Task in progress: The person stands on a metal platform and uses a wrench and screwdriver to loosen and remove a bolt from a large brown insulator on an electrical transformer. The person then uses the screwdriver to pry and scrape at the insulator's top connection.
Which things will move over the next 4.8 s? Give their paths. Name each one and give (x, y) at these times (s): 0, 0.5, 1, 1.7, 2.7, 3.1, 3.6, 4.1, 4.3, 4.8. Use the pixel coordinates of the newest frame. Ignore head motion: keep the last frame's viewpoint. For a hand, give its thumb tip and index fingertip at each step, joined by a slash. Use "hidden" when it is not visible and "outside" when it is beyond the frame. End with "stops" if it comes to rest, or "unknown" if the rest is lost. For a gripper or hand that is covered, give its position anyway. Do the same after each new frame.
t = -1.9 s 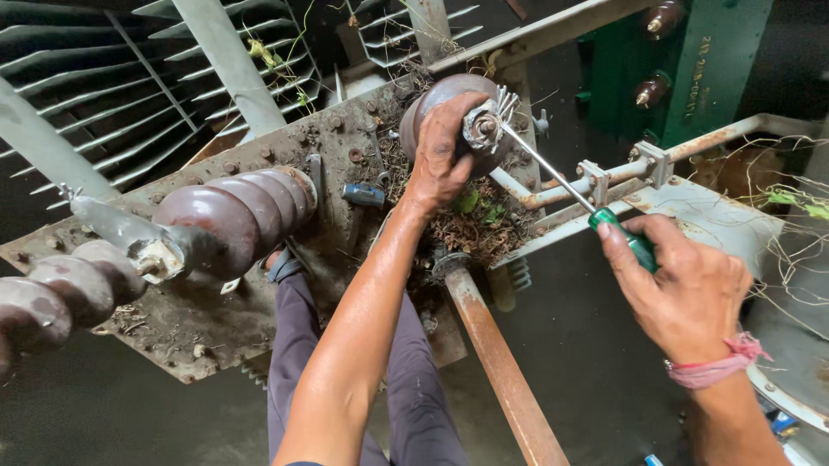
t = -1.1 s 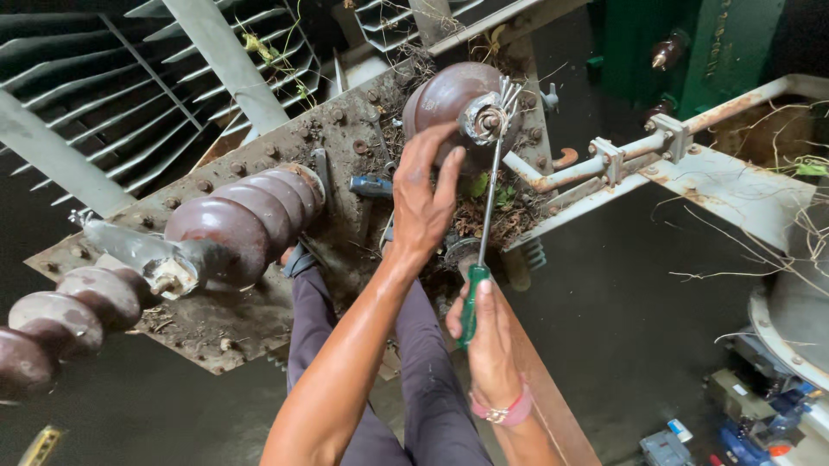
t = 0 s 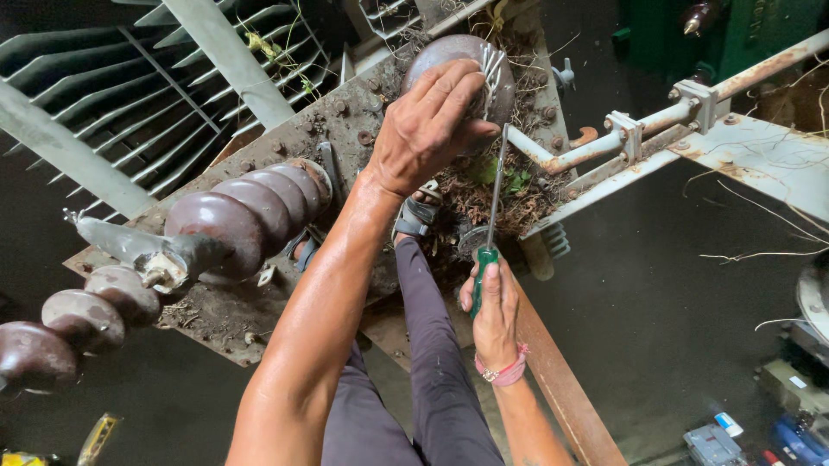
green-handled screwdriver: (492, 227) (498, 235) (504, 231) (468, 175) (472, 219) (463, 203) (410, 169) (427, 164) (435, 180) (480, 185)
left hand: (496, 129)/(479, 74) (502, 119)/(478, 62) (472, 131)/(447, 89) (490, 154)/(483, 156) (477, 244)/(496, 210) (473, 220)/(485, 174) (456, 141)/(471, 115) (250, 177)/(232, 151) (468, 165)/(478, 142) (488, 195)/(515, 158)
right hand: (498, 266)/(471, 266) (505, 271)/(482, 283) (504, 273)/(482, 282) (446, 241)/(417, 218) (448, 294)/(478, 258) (411, 251)/(457, 219) (219, 227)/(286, 164) (232, 213)/(245, 167) (369, 310)/(401, 285) (488, 232)/(468, 236)

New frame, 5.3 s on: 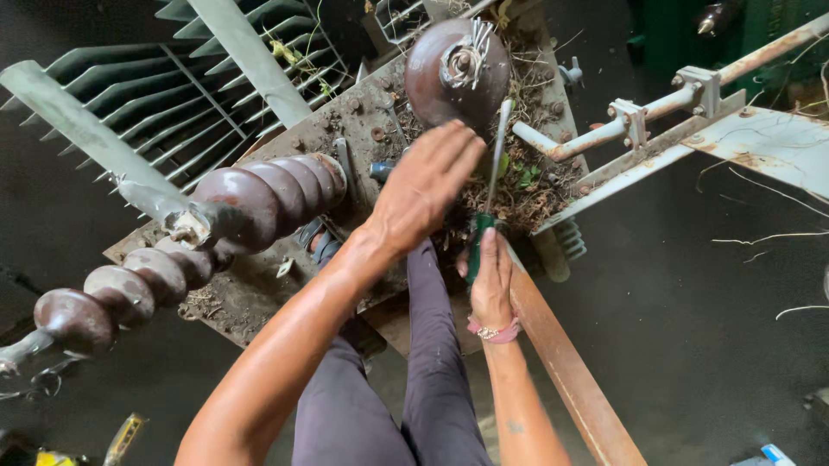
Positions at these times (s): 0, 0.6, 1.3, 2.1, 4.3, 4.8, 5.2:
green-handled screwdriver: (491, 201) (468, 134) (455, 143) (488, 113) hidden (637, 28) (625, 42)
left hand: (460, 185)/(477, 142) (471, 122)/(471, 99) (459, 136)/(461, 123) (493, 109)/(510, 129) (442, 220)/(453, 224) (427, 205)/(439, 209) (431, 204)/(442, 208)
right hand: (493, 228)/(468, 237) (471, 197)/(449, 217) (428, 209)/(416, 197) (480, 189)/(483, 168) unknown

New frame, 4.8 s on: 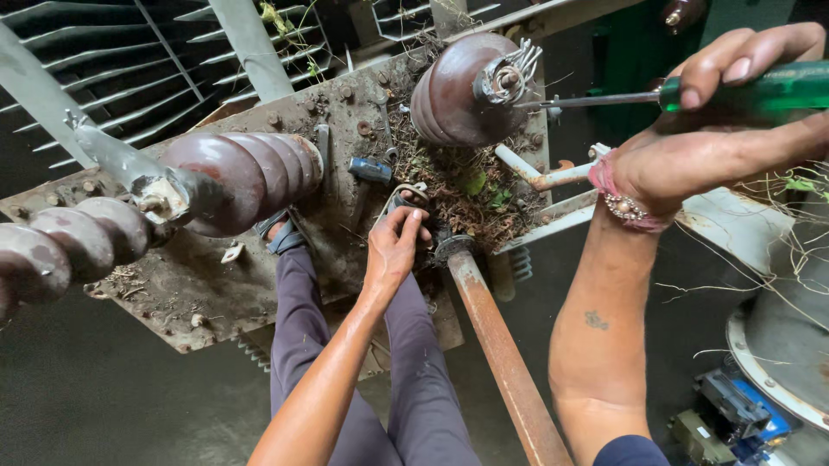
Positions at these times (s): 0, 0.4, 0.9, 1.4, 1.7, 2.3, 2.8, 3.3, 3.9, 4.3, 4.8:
green-handled screwdriver: (674, 96) (666, 107) (593, 161) (561, 9) (552, 1) outside outside outside (477, 223) (470, 195) (442, 182)
left hand: (416, 213)/(425, 219) (420, 212)/(428, 218) (452, 175)/(454, 159) (534, 38)/outside (514, 32)/outside (503, 22)/outside (518, 9)/outside (529, 46)/(529, 32) (490, 209)/(503, 177) (484, 170)/(475, 154) (455, 170)/(429, 178)
right hand: outside/(738, 81) outside/(715, 110) (682, 163)/(637, 136) outside outside outside unknown

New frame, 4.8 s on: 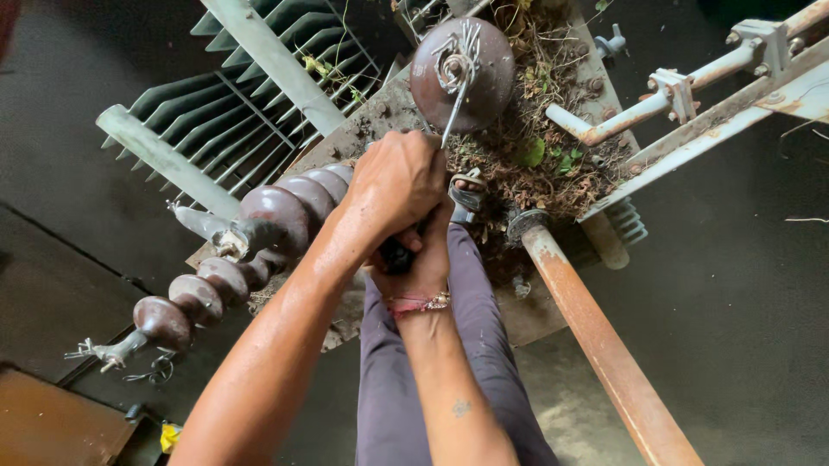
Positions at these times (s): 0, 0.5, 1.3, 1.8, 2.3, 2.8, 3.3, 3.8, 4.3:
green-handled screwdriver: (434, 168) (415, 153) (488, 172) (477, 171) (457, 169) (409, 142) (434, 111) (401, 109) (401, 117)
left hand: (441, 154)/(426, 168) (428, 141)/(421, 146) (487, 100)/(490, 80) (473, 96)/(481, 91) (463, 134)/(480, 159) (389, 207)/(392, 176) (411, 154)/(404, 117) (368, 140)/(378, 107) (377, 152)/(377, 112)
right hand: (457, 190)/(426, 232) (422, 162)/(388, 156) (506, 199)/(483, 226) (492, 201)/(467, 209) (472, 177)/(452, 188) (421, 129)/(378, 143) (455, 101)/(408, 104) (416, 83)/(380, 91) (398, 97)/(370, 128)

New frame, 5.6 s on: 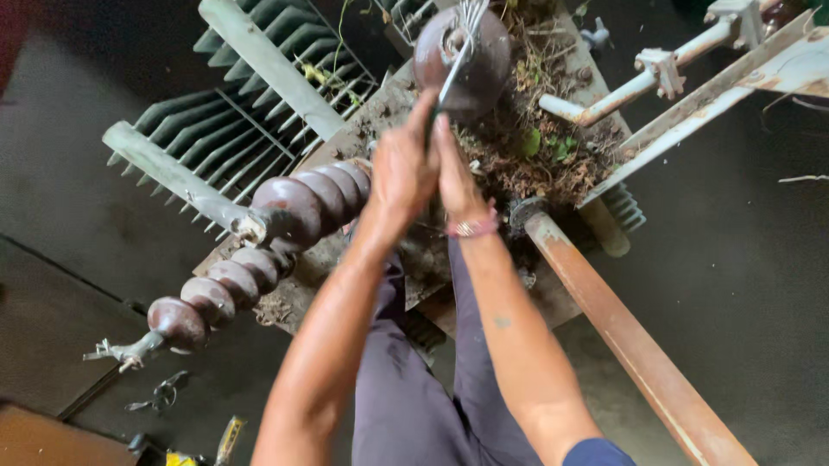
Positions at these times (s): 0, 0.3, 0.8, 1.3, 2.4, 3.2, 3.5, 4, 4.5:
green-handled screwdriver: (438, 106) (439, 110) (492, 94) outside (431, 130) (395, 72) (416, 93) (469, 139) (495, 170)
left hand: (437, 119)/(431, 90) (432, 140)/(429, 122) (501, 100)/(522, 92) outside (424, 174)/(425, 122) (396, 75)/(413, 47) (387, 125)/(406, 90) (461, 181)/(459, 160) (484, 160)/(488, 139)
right hand: (448, 130)/(421, 124) (442, 136)/(416, 148) (546, 150)/(539, 112) outside (450, 100)/(425, 122) (416, 50)/(386, 61) (430, 78)/(398, 98) (475, 152)/(467, 155) (513, 200)/(499, 211)

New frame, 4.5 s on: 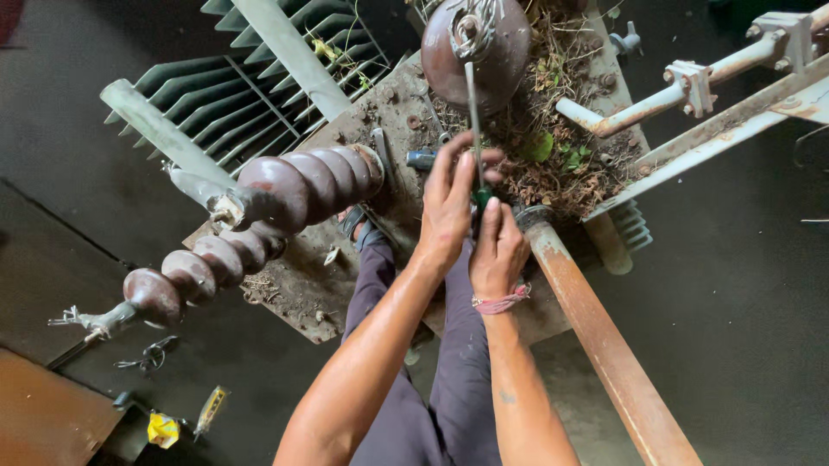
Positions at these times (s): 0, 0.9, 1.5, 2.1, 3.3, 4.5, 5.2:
green-handled screwdriver: (479, 168) (484, 157) (488, 161) (477, 153) (474, 151) (520, 144) (567, 105)
left hand: (468, 156)/(476, 134) (474, 97)/(458, 55) (478, 94)/(462, 51) (473, 90)/(460, 46) (478, 118)/(486, 93) (512, 102)/(529, 103) (544, 64)/(559, 62)
right hand: (494, 203)/(481, 211) (497, 196)/(494, 212) (497, 196)/(496, 212) (484, 192)/(479, 201) (598, 265)/(567, 225) (541, 183)/(542, 185) (647, 118)/(620, 138)

